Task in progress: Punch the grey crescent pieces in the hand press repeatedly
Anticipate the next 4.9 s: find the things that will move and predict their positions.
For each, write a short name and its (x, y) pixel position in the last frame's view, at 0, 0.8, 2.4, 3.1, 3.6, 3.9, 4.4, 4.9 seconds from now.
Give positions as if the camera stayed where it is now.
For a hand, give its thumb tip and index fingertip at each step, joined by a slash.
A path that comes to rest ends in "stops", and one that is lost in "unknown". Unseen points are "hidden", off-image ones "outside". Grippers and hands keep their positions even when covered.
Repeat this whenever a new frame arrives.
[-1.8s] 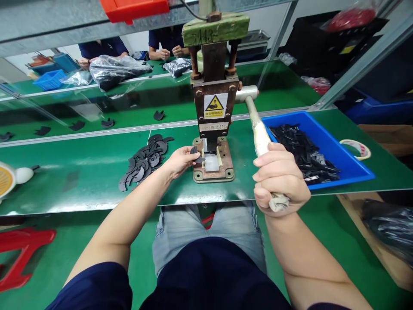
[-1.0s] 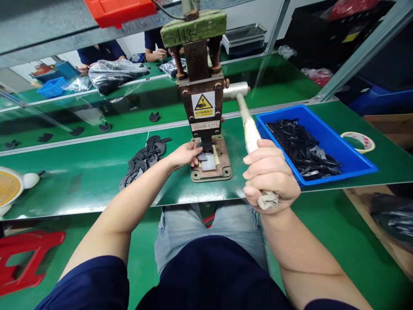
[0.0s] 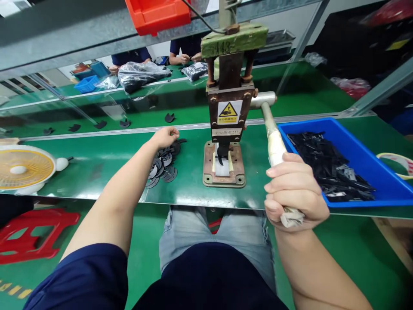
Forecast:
tape-wrapped press lever: (276, 145) (274, 144) (273, 147) (274, 146) (326, 96) (376, 48) stops
grey crescent piece: (221, 158) (221, 158) (221, 158) (221, 158) (208, 158) (205, 181) (196, 189) (187, 200)
grey crescent piece: hidden (189, 148) (201, 158) (202, 155) (179, 164) (122, 201) (144, 204) (147, 211)
left hand: (182, 138)/(180, 137) (195, 149)/(192, 144) (216, 154)/(208, 157) (219, 156)/(211, 158) (209, 154)/(200, 160) (209, 175)/(197, 179) (208, 177)/(197, 181) (207, 187)/(199, 183)

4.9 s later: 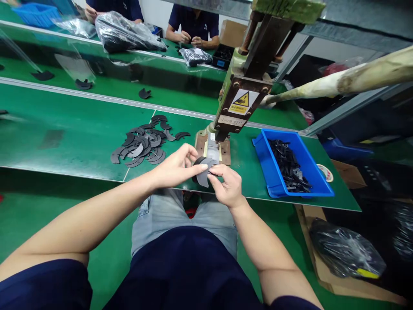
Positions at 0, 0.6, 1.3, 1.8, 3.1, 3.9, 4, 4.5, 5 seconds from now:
tape-wrapped press lever: (348, 82) (348, 82) (348, 82) (348, 82) (348, 82) (275, 141) stops
grey crescent piece: (204, 173) (186, 98) (182, 97) stops
grey crescent piece: (199, 168) (186, 96) (182, 96) stops
grey crescent piece: (183, 135) (183, 135) (183, 135) (183, 135) (183, 135) (183, 135) (183, 135) (191, 136) (203, 139)
small black plastic strip: hidden hidden hidden (293, 157) (206, 152) (215, 147) stops
left hand: (208, 169)/(198, 165) (189, 107)/(187, 110) (192, 160)/(193, 159) (189, 156)/(188, 156) (207, 152)/(204, 149) (201, 140)/(202, 138) (190, 133)/(189, 130) (190, 144)/(188, 135) (209, 138)/(199, 143)
right hand: (208, 177)/(207, 173) (255, 193)/(254, 186) (285, 164)/(289, 164) (294, 165)/(291, 155) (294, 141)/(304, 122) (266, 175)/(266, 178) (267, 174)/(265, 174) (268, 175)/(266, 178) (270, 174)/(268, 178)

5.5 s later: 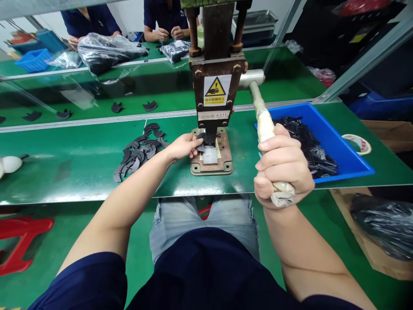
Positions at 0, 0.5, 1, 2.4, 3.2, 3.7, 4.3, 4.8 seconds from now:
tape-wrapped press lever: (265, 126) (266, 128) (265, 125) (258, 128) (254, 128) (336, 15) (322, 26) (322, 26)
grey crescent piece: (201, 142) (203, 143) (208, 145) (208, 145) (208, 145) (199, 150) (197, 182) (196, 182)
grey crescent piece: hidden hidden hidden (197, 143) (199, 144) (190, 151) (182, 181) (184, 180)
small black plastic strip: (210, 145) hidden hidden hidden hidden hidden (208, 180) (205, 180)
left hand: (208, 140)/(198, 145) (211, 143)/(204, 146) (200, 150)/(201, 148) (202, 142)/(195, 144) (207, 144)/(198, 145) (198, 146)/(188, 149) (199, 177)/(190, 177) (198, 178)/(188, 172)
right hand: (259, 178)/(261, 178) (257, 177)/(262, 177) (257, 175)/(262, 176) (256, 175)/(264, 175) (254, 177)/(263, 176) (250, 138)/(258, 117) (198, 182)/(202, 177) (203, 183)/(203, 178)

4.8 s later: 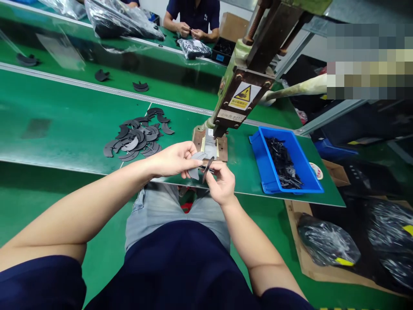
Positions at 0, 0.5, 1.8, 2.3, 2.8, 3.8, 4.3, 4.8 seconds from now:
tape-wrapped press lever: (342, 81) (342, 81) (342, 81) (342, 81) (342, 81) (354, 93) (279, 129) (283, 127)
grey crescent piece: (208, 168) (204, 171) (189, 87) stops
grey crescent piece: (196, 164) (197, 167) (189, 85) stops
small black plastic strip: hidden hidden (279, 169) (258, 160) (205, 177) (212, 139) stops
left hand: (209, 164)/(196, 159) (209, 166)/(198, 165) (183, 160)/(183, 158) (184, 160)/(184, 156) (201, 182)/(202, 175) (204, 143)/(209, 142) (200, 135)/(204, 135) (156, 115)/(157, 106)
right hand: (206, 173)/(206, 168) (207, 176)/(207, 170) (280, 153)/(285, 160) (261, 167)/(261, 159) (211, 182)/(210, 175) unknown

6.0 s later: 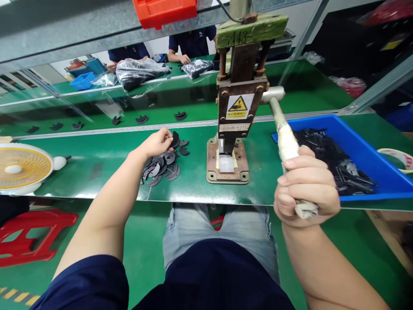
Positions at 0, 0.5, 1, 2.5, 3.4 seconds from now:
grey crescent piece: (175, 139) (204, 159) (217, 152) (224, 155) (224, 155)
left hand: (173, 141)/(173, 139) (202, 162)/(204, 160) (222, 150)/(213, 153) (201, 140)/(199, 140) (183, 147)/(182, 144)

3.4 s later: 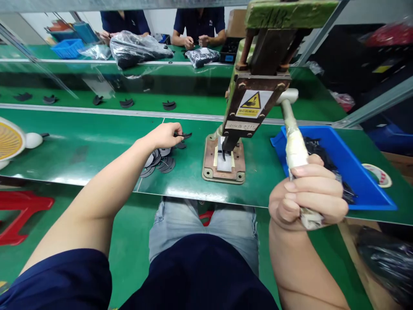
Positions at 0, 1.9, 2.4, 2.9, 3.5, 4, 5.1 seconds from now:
tape-wrapped press lever: (296, 148) (397, 65) stops
grey crescent piece: (224, 152) (221, 153) (227, 187) (218, 188) (216, 195) (195, 110) (183, 107)
grey crescent piece: (183, 135) (210, 155) (206, 192) (201, 189) (206, 192) (194, 109) (183, 106)
left hand: (181, 139)/(180, 136) (219, 150)/(207, 153) (226, 184)/(213, 183) (219, 179)/(207, 179) (220, 185)/(211, 186) (194, 114)/(197, 118) (195, 165)/(196, 166)
right hand: (286, 204)/(290, 199) (351, 124)/(382, 100) (221, 186)/(224, 181) (223, 190)/(222, 184) (224, 195)/(222, 187) (261, 201)/(260, 192) (336, 166)/(339, 162)

